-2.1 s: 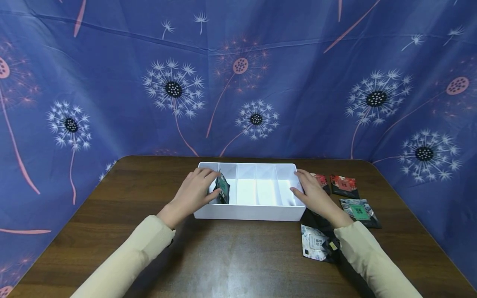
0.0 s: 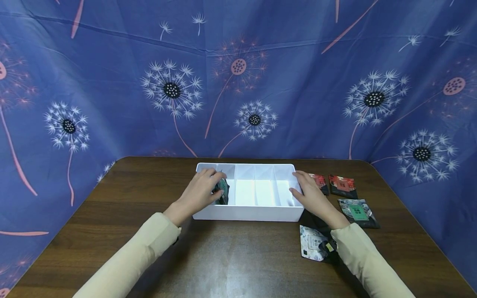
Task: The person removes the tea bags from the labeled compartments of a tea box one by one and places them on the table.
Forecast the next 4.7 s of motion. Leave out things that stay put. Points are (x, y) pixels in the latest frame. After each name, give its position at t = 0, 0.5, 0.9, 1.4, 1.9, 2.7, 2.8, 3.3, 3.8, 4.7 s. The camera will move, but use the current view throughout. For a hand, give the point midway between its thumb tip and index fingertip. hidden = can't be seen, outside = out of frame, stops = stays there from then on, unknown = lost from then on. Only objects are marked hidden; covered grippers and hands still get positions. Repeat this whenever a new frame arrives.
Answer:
teal tea bag: (223, 190) (223, 189) (224, 188) (225, 187) (224, 187) (225, 181) (224, 177) (215, 165) (198, 161) (176, 171)
left hand: (228, 186) (229, 186) (229, 188) (229, 189) (228, 189) (227, 181) (226, 178) (215, 165) (196, 160) (172, 168)

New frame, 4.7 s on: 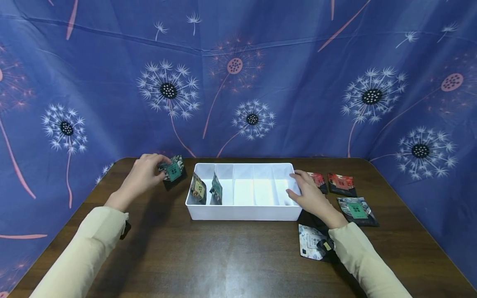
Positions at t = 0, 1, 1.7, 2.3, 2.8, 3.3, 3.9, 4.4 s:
teal tea bag: (173, 171) (175, 188) stops
left hand: (169, 168) (170, 183) (172, 180) (175, 181) (177, 175) (187, 167) (204, 175) (214, 183)

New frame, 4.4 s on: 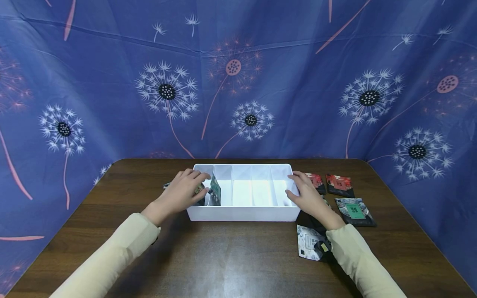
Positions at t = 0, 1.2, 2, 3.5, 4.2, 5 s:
teal tea bag: (215, 190) (217, 191) (218, 190) (205, 164) (175, 165) (156, 181)
left hand: (213, 185) (220, 190) (222, 191) (205, 164) (174, 165) (153, 180)

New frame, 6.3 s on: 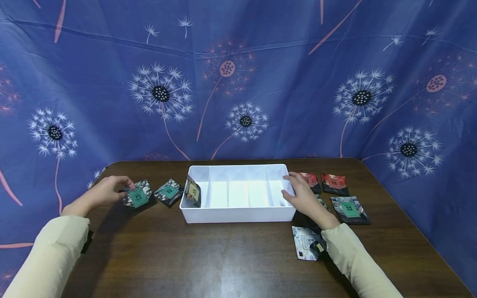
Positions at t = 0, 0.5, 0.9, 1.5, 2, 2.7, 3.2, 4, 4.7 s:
teal tea bag: (138, 196) (137, 201) (137, 202) (133, 205) stops
left hand: (130, 194) (131, 197) (132, 198) (139, 194) (153, 185) (181, 184) (190, 185) (194, 189) (197, 192)

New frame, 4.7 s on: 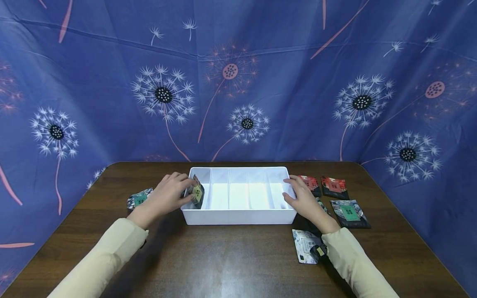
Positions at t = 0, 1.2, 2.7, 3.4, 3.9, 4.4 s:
yellow-label tea bag: (196, 192) (195, 186) (166, 189) (163, 210) (164, 220) (166, 224)
left hand: (198, 193) (194, 186) (162, 187) (157, 208) (156, 216) (157, 221)

